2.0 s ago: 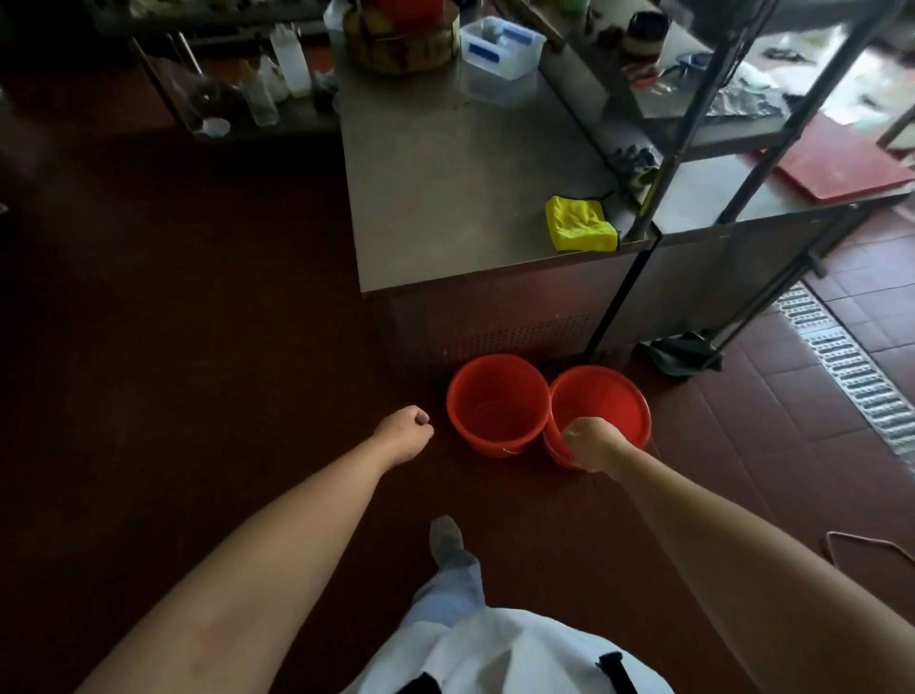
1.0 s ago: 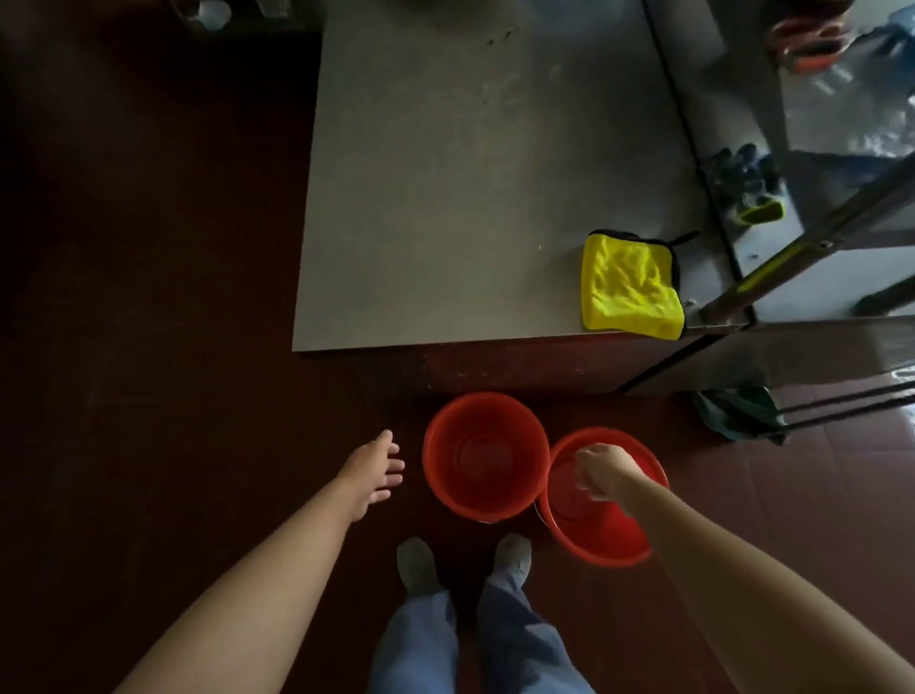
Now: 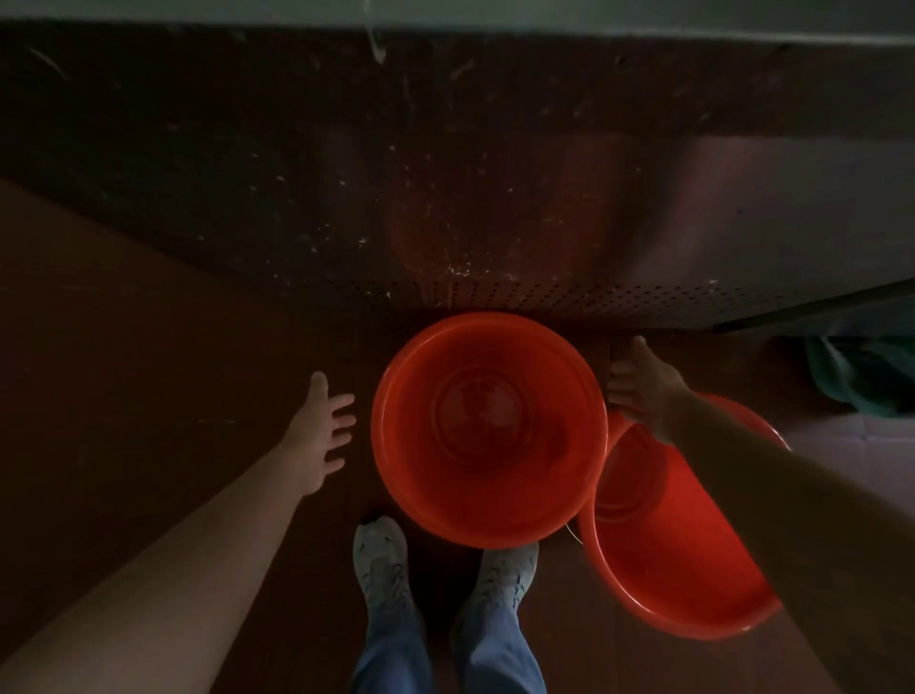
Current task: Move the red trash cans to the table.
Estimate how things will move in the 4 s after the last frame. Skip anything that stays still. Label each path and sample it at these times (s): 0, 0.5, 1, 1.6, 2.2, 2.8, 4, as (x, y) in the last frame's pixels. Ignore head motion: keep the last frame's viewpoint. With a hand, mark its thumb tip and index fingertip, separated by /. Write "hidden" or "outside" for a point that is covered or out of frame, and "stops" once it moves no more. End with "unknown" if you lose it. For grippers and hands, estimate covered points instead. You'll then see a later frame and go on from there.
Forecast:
red plastic bucket: (489, 429) (490, 430) (447, 484) hidden hidden hidden hidden
left hand: (318, 376)/(354, 398) (338, 390)/(369, 414) (197, 440)/(266, 455) unknown
right hand: (632, 340)/(605, 370) (613, 352)/(592, 383) (640, 375)/(596, 415) unknown

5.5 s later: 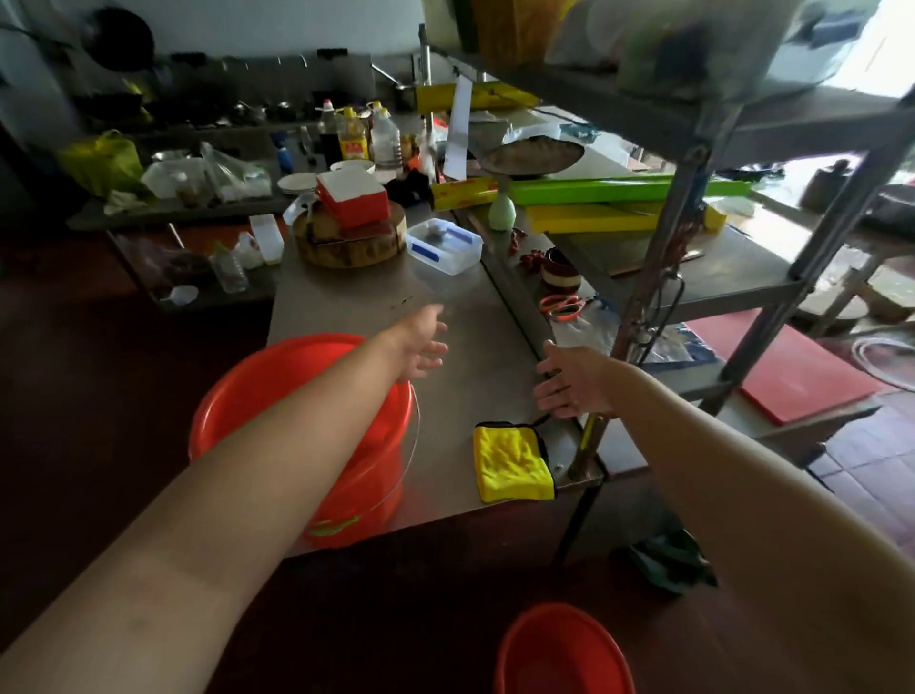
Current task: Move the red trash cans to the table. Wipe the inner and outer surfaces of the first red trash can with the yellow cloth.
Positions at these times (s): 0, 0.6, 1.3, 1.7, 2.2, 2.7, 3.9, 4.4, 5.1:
red plastic bucket: (303, 429) (303, 429) (303, 429) (303, 429) (303, 429) (303, 429) (327, 431) (313, 424) (313, 427)
yellow cloth with black trim: (512, 462) (512, 462) (510, 458) (519, 461) (492, 382) (342, 358) (281, 500) (279, 494) (332, 480)
left hand: (445, 311)/(455, 337) (482, 443)/(486, 454) (494, 492)/(500, 483) (506, 458)/(508, 445) (449, 368)/(444, 347) (231, 406)/(242, 386) (195, 471)/(219, 450) (201, 486)/(221, 463) (198, 475)/(221, 454)
right hand: (544, 347)/(535, 378) (532, 453)/(534, 457) (522, 507)/(518, 481) (528, 466)/(527, 451) (486, 351)/(496, 351) (326, 327)/(336, 330) (215, 515)/(246, 472) (209, 511)/(238, 470) (282, 520)/(302, 469)

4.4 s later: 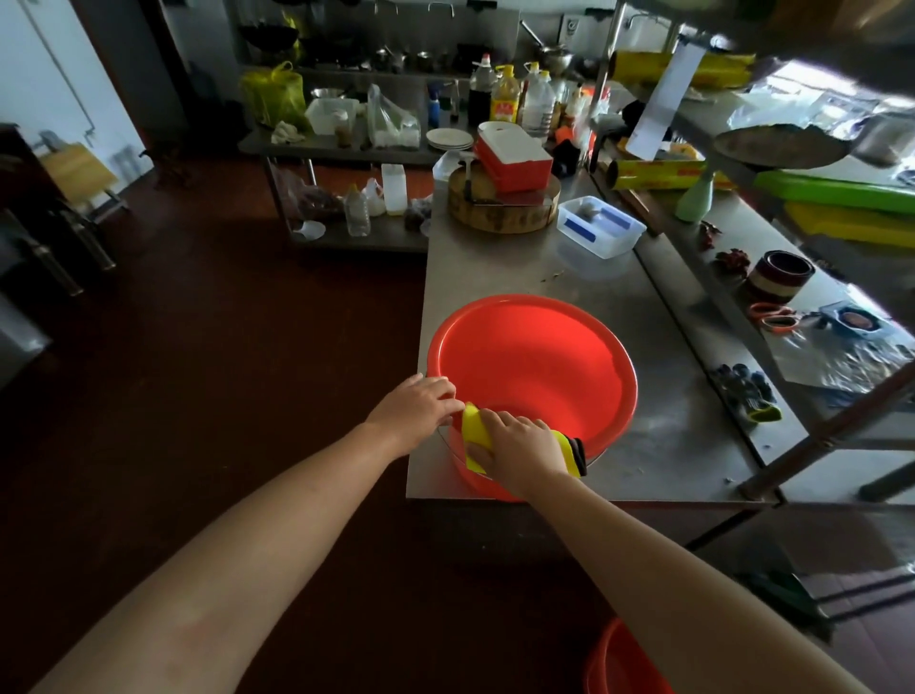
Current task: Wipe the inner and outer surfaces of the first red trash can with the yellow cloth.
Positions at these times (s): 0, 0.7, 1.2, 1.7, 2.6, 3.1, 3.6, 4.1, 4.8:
red plastic bucket: (532, 384) (527, 386) (534, 392) (528, 393) stops
yellow cloth with black trim: (512, 442) (567, 441) (546, 458) (582, 449) (561, 460) (563, 458) (571, 459) (580, 447) (572, 456)
left hand: (451, 418)/(463, 401) (444, 407)/(460, 392) (478, 446)/(490, 427) (471, 454)/(477, 429) (501, 477)/(500, 450) (463, 444)/(474, 431) (489, 467)/(493, 450) (501, 473)/(510, 447) (508, 476)/(512, 452)
right hand: (467, 443)/(483, 411) (538, 469)/(539, 424) (506, 481)/(514, 434) (548, 489)/(548, 443) (530, 494)/(534, 444) (560, 492)/(556, 440) (542, 495)/(530, 443) (539, 488)/(533, 440) (524, 491)/(523, 442)

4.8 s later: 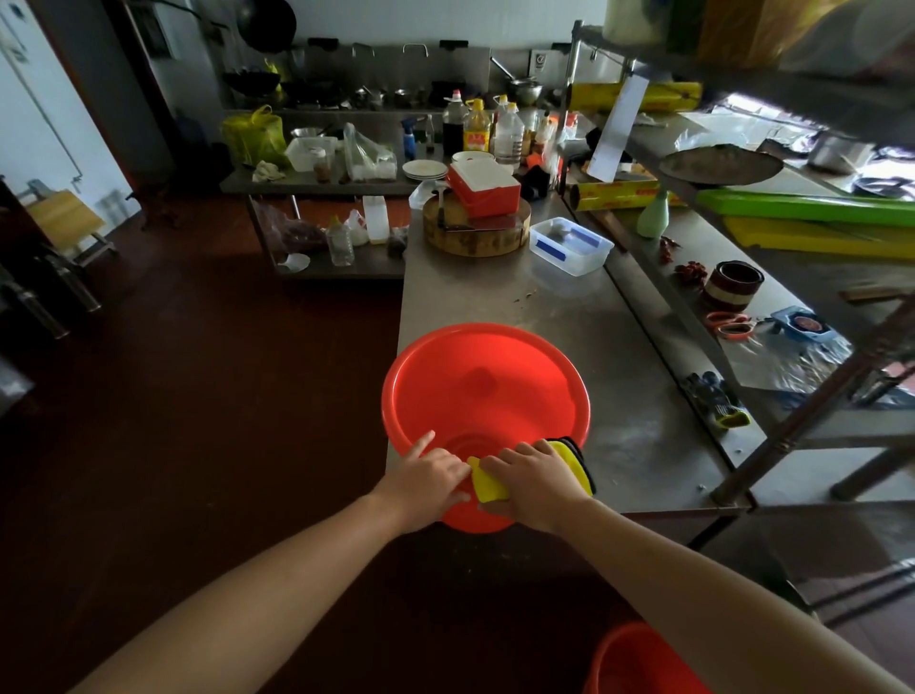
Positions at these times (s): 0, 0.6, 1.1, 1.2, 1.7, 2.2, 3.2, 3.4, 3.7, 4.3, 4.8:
red plastic bucket: (486, 412) (488, 407) (485, 408) (482, 406) (488, 403) (493, 405) (511, 413) (495, 402) (480, 419) (492, 434) (503, 448)
yellow cloth with black trim: (529, 471) (528, 464) (539, 449) (530, 454) (548, 442) (531, 463) (560, 488) (548, 476) (536, 494) (538, 519) (532, 540)
left hand: (467, 494)/(472, 470) (464, 490)/(459, 466) (419, 457)/(429, 440) (444, 474)/(448, 448) (421, 446)/(437, 432) (455, 471)/(465, 452) (474, 512)/(466, 486) (461, 514)/(454, 488) (451, 541)/(439, 516) (467, 562)/(451, 532) (448, 568)/(436, 533)
right hand: (482, 508)/(483, 460) (482, 500)/(484, 453) (510, 490)/(505, 444) (496, 489)/(492, 444) (533, 481)/(522, 441) (505, 498)/(497, 446) (551, 526)/(528, 492) (534, 511)/(513, 489) (523, 527)/(502, 508) (513, 564)/(490, 522) (484, 536)/(488, 525)

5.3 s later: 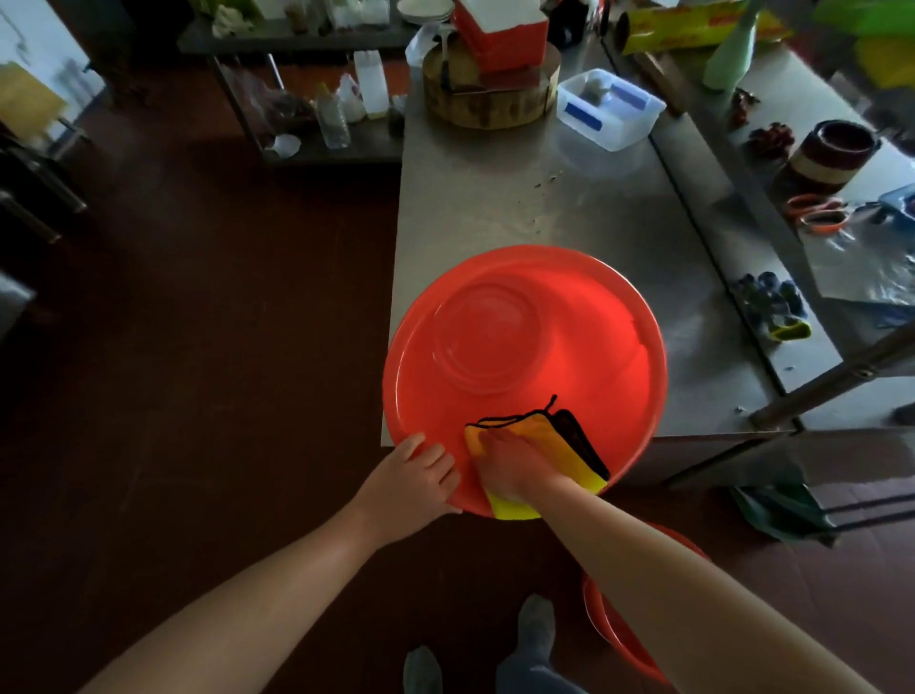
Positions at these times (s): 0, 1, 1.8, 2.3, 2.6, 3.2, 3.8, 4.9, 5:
red plastic bucket: (523, 375) (525, 366) (527, 370) (545, 381) (538, 384) (533, 371) (537, 369) (524, 357) (523, 360)
yellow cloth with black trim: (535, 459) (530, 407) (548, 409) (524, 444) (577, 416) (543, 456) (540, 474) (534, 438) (542, 456)
left hand: (454, 509)/(442, 476) (477, 495)/(461, 469) (470, 503)/(461, 470) (475, 505)/(464, 473) (474, 509)/(465, 472) (476, 500)/(459, 466) (471, 495)/(454, 463) (466, 491)/(453, 458) (463, 492)/(451, 456)
right hand: (478, 453)/(483, 433) (500, 417)/(503, 401) (516, 425)/(518, 403) (480, 451)/(484, 424) (542, 437)/(546, 412) (512, 463)/(513, 441) (494, 478)/(498, 447) (485, 444)/(494, 428) (492, 465)/(499, 442)

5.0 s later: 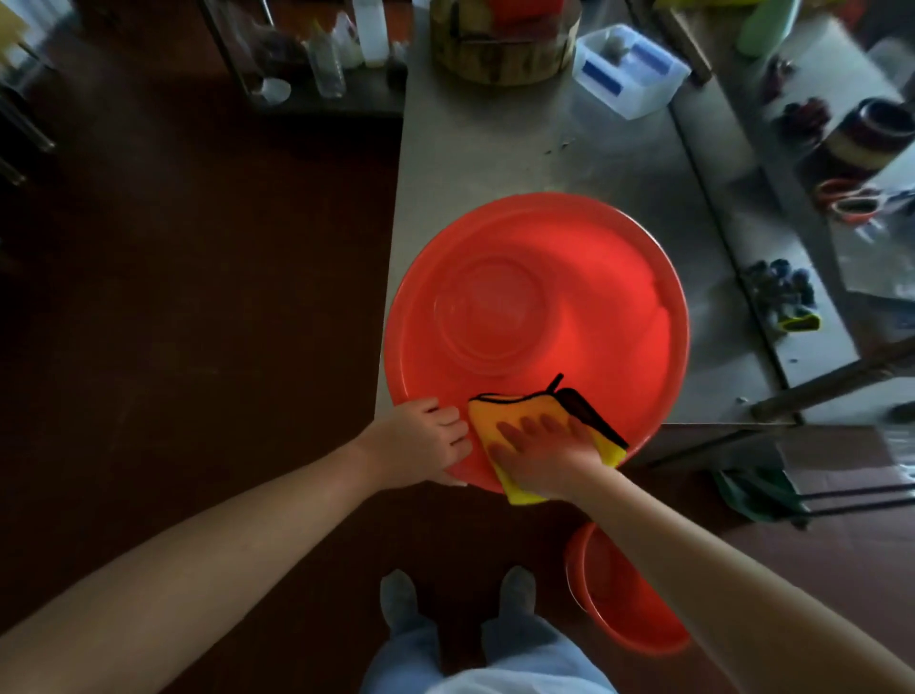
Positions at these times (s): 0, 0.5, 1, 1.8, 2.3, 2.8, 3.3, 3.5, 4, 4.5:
red plastic bucket: (535, 342) (546, 353) (541, 330) (535, 340) (533, 331) (533, 318) (545, 338) (546, 347) (555, 346) (556, 346)
yellow cloth with black trim: (546, 442) (526, 407) (523, 393) (571, 425) (556, 421) (568, 402) (519, 385) (557, 361) (508, 381) (583, 377)
left hand: (465, 478)/(453, 440) (465, 486)/(457, 450) (477, 467)/(459, 437) (411, 417)/(419, 381) (479, 486)/(474, 449) (486, 448)/(486, 407) (484, 462)/(481, 430) (477, 465)/(479, 437) (488, 457)/(486, 435) (483, 463)/(486, 434)
right hand: (495, 451)/(501, 426) (483, 413)/(492, 392) (479, 396)/(493, 390) (561, 496)/(545, 434) (548, 485)/(535, 429) (560, 469)/(548, 415) (482, 387)/(487, 371) (530, 382)/(536, 368) (469, 387)/(479, 369) (539, 411)/(547, 387)

